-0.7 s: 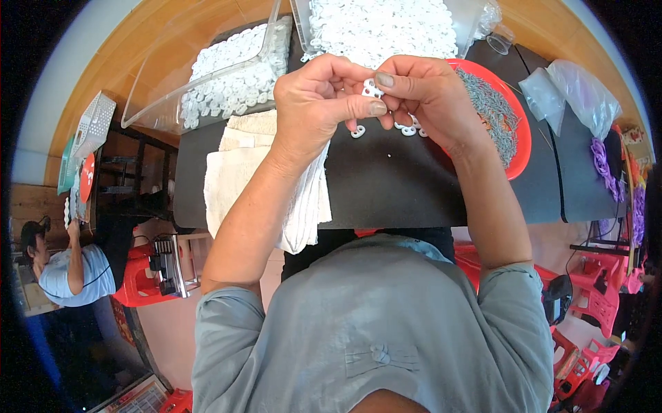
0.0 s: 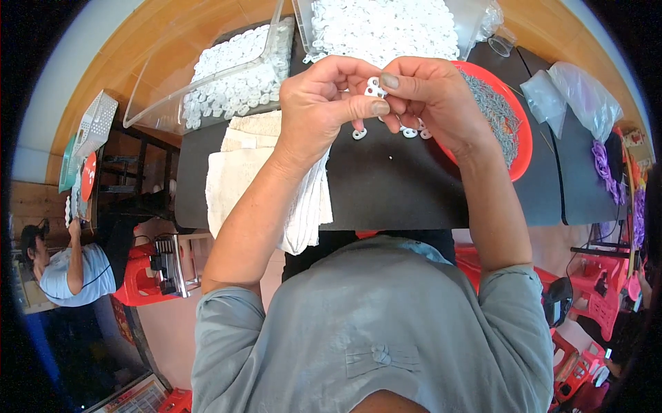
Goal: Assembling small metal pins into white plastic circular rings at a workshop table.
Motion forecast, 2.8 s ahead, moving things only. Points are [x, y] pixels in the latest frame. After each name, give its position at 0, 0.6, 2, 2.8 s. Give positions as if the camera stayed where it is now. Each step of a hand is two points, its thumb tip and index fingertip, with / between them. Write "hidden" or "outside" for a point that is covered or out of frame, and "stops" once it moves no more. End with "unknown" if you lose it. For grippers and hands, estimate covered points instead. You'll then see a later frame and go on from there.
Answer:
left hand: [383, 100]/[374, 76] [387, 106]/[374, 87] [356, 67]/[352, 68] [363, 106]/[367, 103]
right hand: [386, 75]/[387, 95] [381, 85]/[383, 100] outside [483, 115]/[484, 108]

